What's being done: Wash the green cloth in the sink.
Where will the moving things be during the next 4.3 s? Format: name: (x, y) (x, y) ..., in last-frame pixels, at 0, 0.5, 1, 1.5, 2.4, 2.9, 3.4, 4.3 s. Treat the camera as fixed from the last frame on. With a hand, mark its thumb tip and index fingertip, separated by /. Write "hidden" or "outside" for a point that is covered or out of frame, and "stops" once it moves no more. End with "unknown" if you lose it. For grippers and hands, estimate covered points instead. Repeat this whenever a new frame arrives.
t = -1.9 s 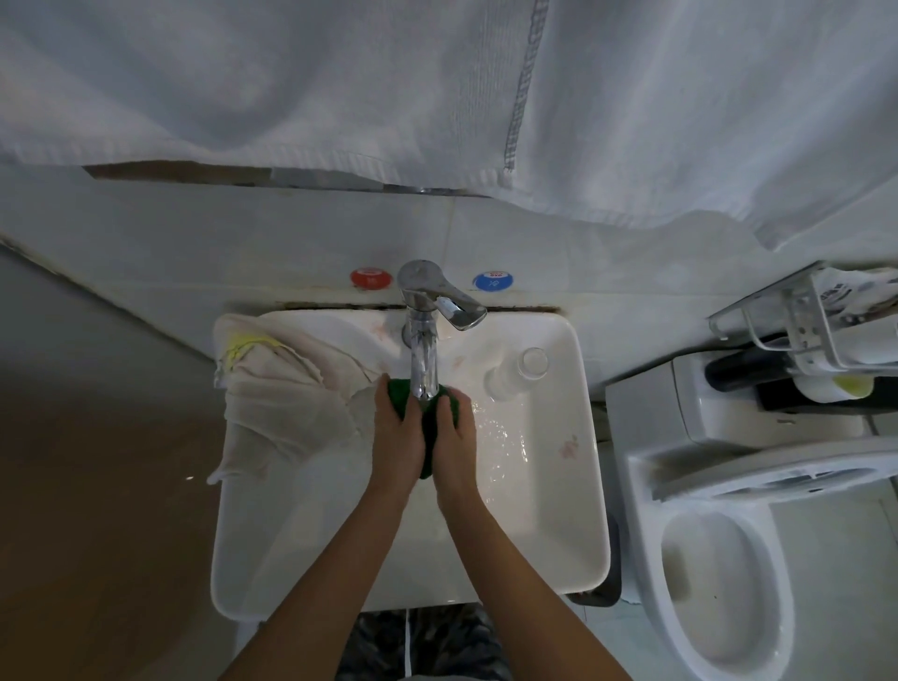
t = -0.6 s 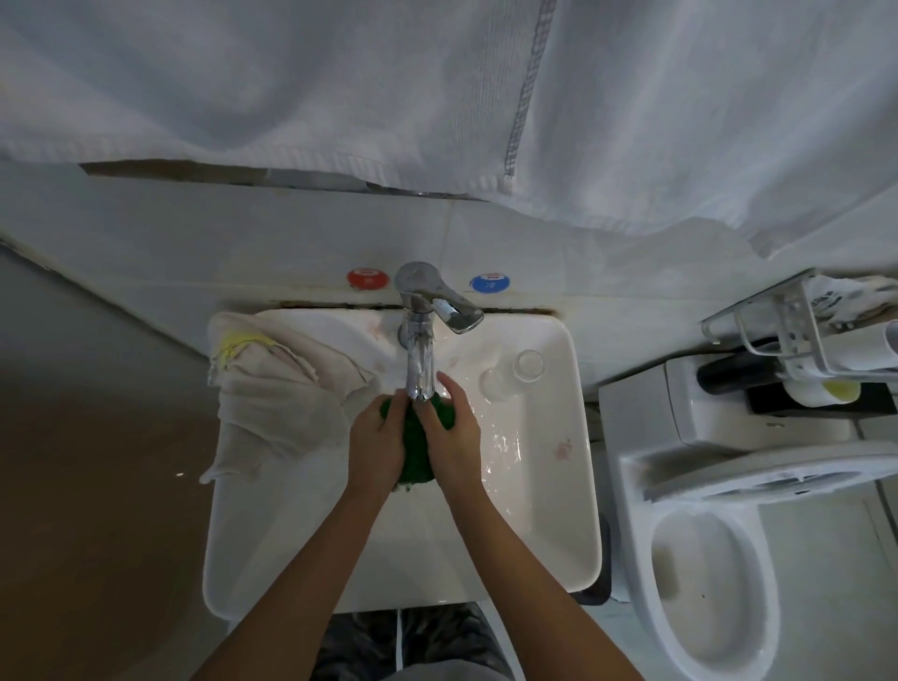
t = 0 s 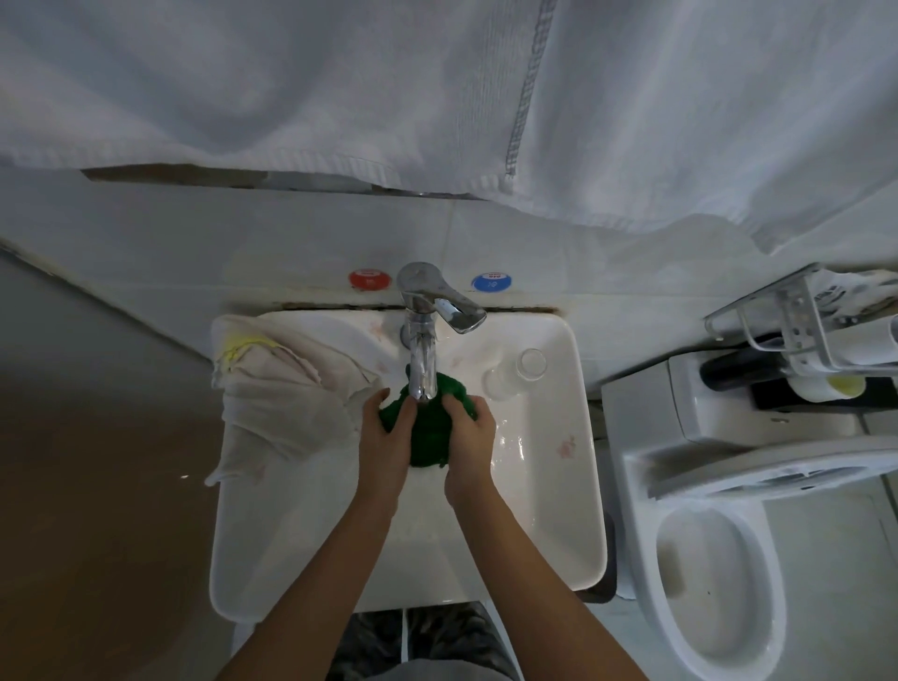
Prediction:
green cloth: (429, 425) (426, 435) (425, 409) (427, 429) (424, 432) (426, 474) (415, 434) (430, 428)
left hand: (412, 399)/(390, 385) (419, 393)/(425, 407) (428, 391)/(389, 399) (409, 406)/(409, 380) (414, 390)/(417, 389) (412, 393)/(430, 407) (415, 418)/(410, 382) (403, 407)/(407, 398)
right hand: (439, 398)/(443, 403) (427, 401)/(422, 416) (428, 413)/(430, 409) (420, 402)/(426, 397) (416, 397)/(415, 407) (440, 393)/(427, 418) (409, 423)/(419, 421) (430, 406)/(444, 397)

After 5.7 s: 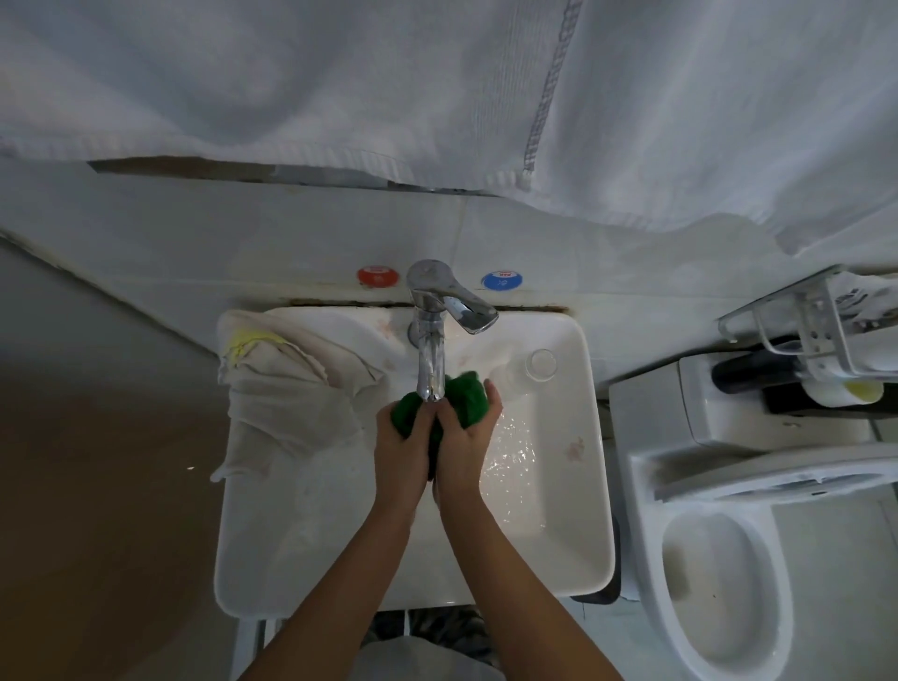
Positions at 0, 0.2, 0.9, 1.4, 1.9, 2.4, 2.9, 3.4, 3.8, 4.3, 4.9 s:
green cloth: (439, 410) (428, 423) (439, 421) (430, 435) (427, 443) (427, 438) (431, 442) (443, 420) (407, 426) (435, 420) (437, 416)
left hand: (434, 399)/(422, 404) (416, 407)/(408, 386) (415, 395)/(426, 423) (414, 417)/(426, 402) (418, 426)/(402, 371) (414, 406)/(400, 388) (417, 400)/(422, 422) (436, 414)/(424, 394) (382, 405)/(382, 390) (418, 401)/(420, 397) (436, 421)/(415, 398)
right hand: (433, 403)/(471, 376) (425, 419)/(421, 394) (440, 400)/(432, 427) (455, 402)/(440, 397) (427, 433)/(420, 417) (427, 422)/(420, 410) (428, 406)/(426, 423) (472, 385)/(459, 396) (410, 408)/(416, 384) (458, 375)/(439, 388) (444, 398)/(437, 394)

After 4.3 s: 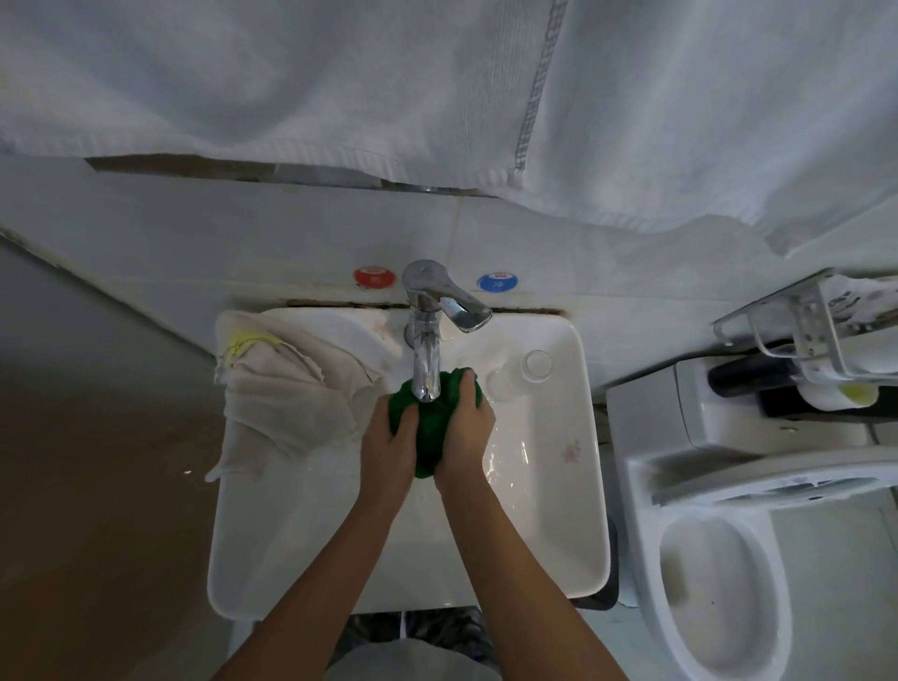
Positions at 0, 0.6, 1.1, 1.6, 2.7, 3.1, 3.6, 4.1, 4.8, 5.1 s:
green cloth: (431, 420) (433, 416) (428, 416) (427, 418) (425, 428) (415, 434) (420, 426) (422, 423) (424, 418) (428, 424)
left hand: (413, 401)/(415, 397) (431, 421)/(411, 398) (423, 408)/(421, 401) (412, 398)/(420, 423) (421, 395)/(420, 396) (403, 422)/(402, 396) (398, 437)/(404, 392) (410, 394)/(413, 411) (422, 394)/(402, 387) (416, 393)/(412, 389)
right hand: (454, 375)/(435, 388) (440, 399)/(433, 394) (420, 400)/(413, 400) (426, 409)/(418, 421) (407, 447)/(404, 412) (427, 415)/(441, 395) (418, 433)/(419, 411) (418, 400)/(416, 420) (420, 419)/(422, 398) (423, 393)/(422, 400)

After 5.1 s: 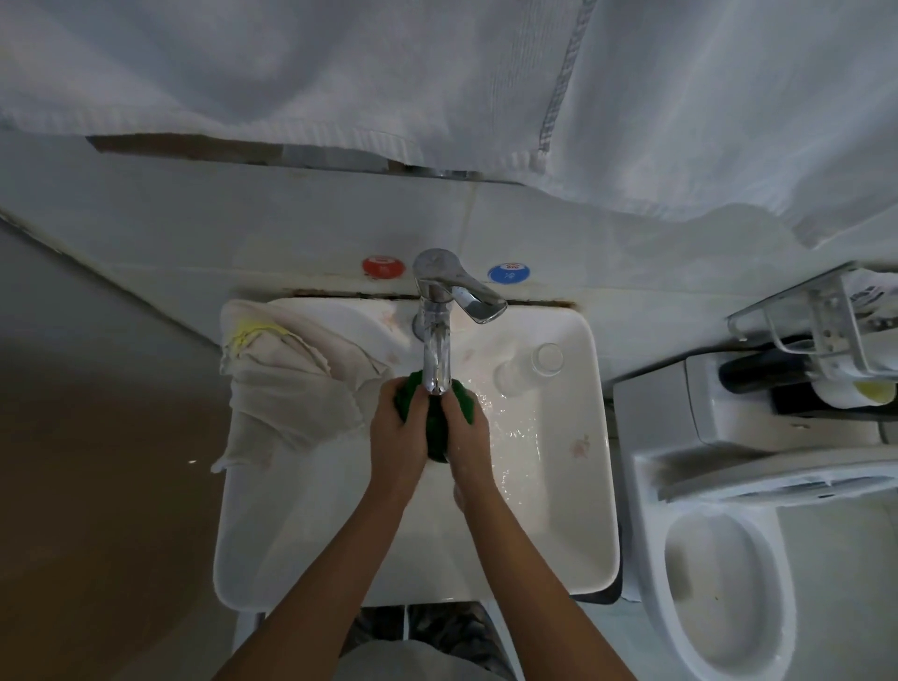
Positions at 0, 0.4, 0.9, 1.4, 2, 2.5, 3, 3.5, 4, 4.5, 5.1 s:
left hand: (424, 386)/(421, 382) (429, 391)/(427, 378) (418, 384)/(420, 404) (421, 377)/(421, 387) (430, 400)/(427, 375) (421, 400)/(425, 423) (422, 397)/(414, 398) (429, 409)/(427, 402) (403, 402)/(390, 379) (429, 395)/(438, 421) (427, 386)/(408, 378)
right hand: (431, 385)/(430, 392) (433, 392)/(437, 401) (428, 390)/(426, 426) (446, 383)/(436, 395) (439, 427)/(442, 393) (427, 400)/(431, 432) (438, 391)/(427, 404) (430, 428)/(449, 386) (448, 392)/(451, 377) (434, 404)/(434, 423) (437, 404)/(451, 385)

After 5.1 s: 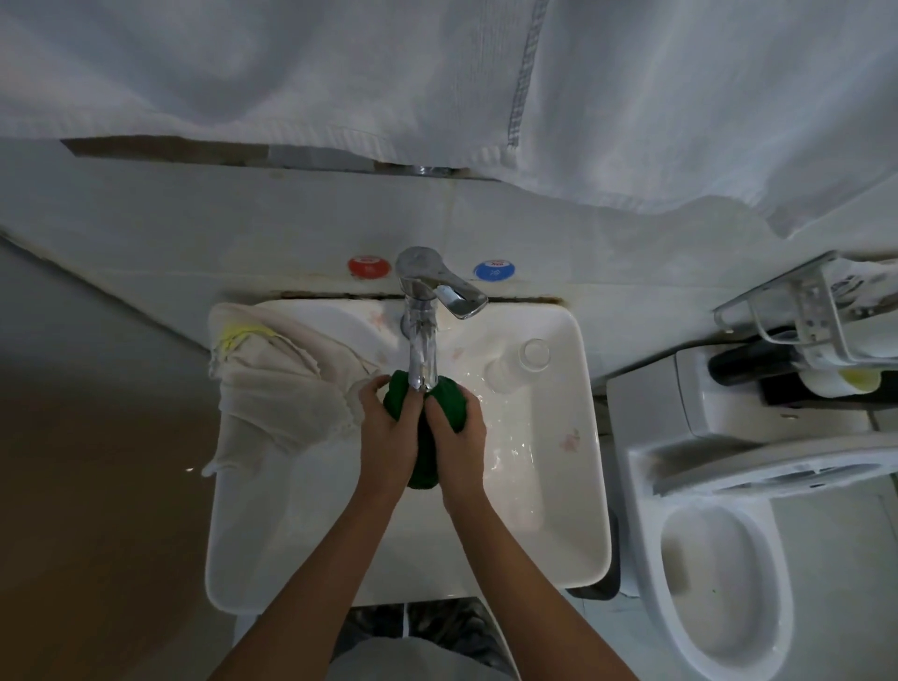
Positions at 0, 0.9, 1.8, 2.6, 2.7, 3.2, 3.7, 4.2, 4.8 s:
green cloth: (424, 425) (424, 421) (424, 422) (441, 411) (440, 411) (446, 416) (422, 426) (418, 429) (422, 419)
left hand: (415, 384)/(396, 377) (417, 395)/(414, 414) (423, 438)/(400, 370) (430, 406)/(419, 388) (424, 408)/(414, 388) (427, 416)/(417, 425) (419, 401)/(406, 397) (417, 429)/(417, 393) (424, 395)/(426, 412)
right hand: (425, 401)/(439, 382) (425, 396)/(412, 415) (420, 410)/(414, 395) (431, 414)/(426, 412) (430, 415)/(423, 415) (434, 418)/(424, 425) (417, 438)/(415, 404) (420, 397)/(417, 388) (434, 410)/(424, 431)

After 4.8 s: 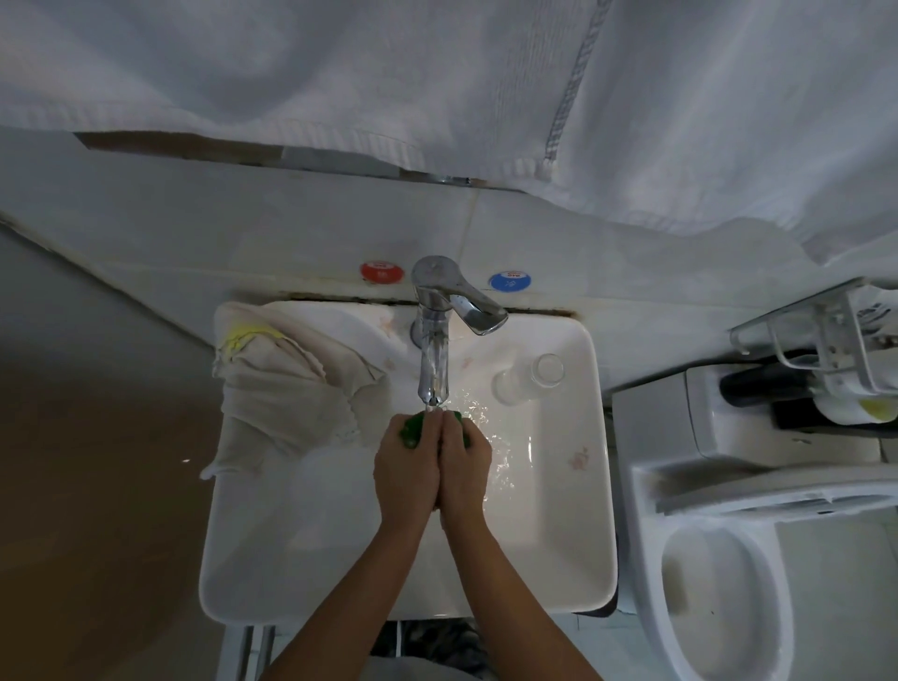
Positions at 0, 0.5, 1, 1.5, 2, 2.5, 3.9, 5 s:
left hand: (433, 407)/(434, 424) (414, 401)/(422, 416) (442, 431)/(414, 372) (432, 397)/(421, 402) (415, 403)/(428, 430) (422, 452)/(418, 394) (431, 401)/(441, 412) (403, 388)/(417, 401)
right hand: (442, 422)/(431, 444) (423, 405)/(429, 410) (442, 404)/(441, 399) (438, 396)/(423, 411) (438, 406)/(442, 432) (420, 408)/(421, 411) (442, 414)/(445, 431) (411, 406)/(411, 409)

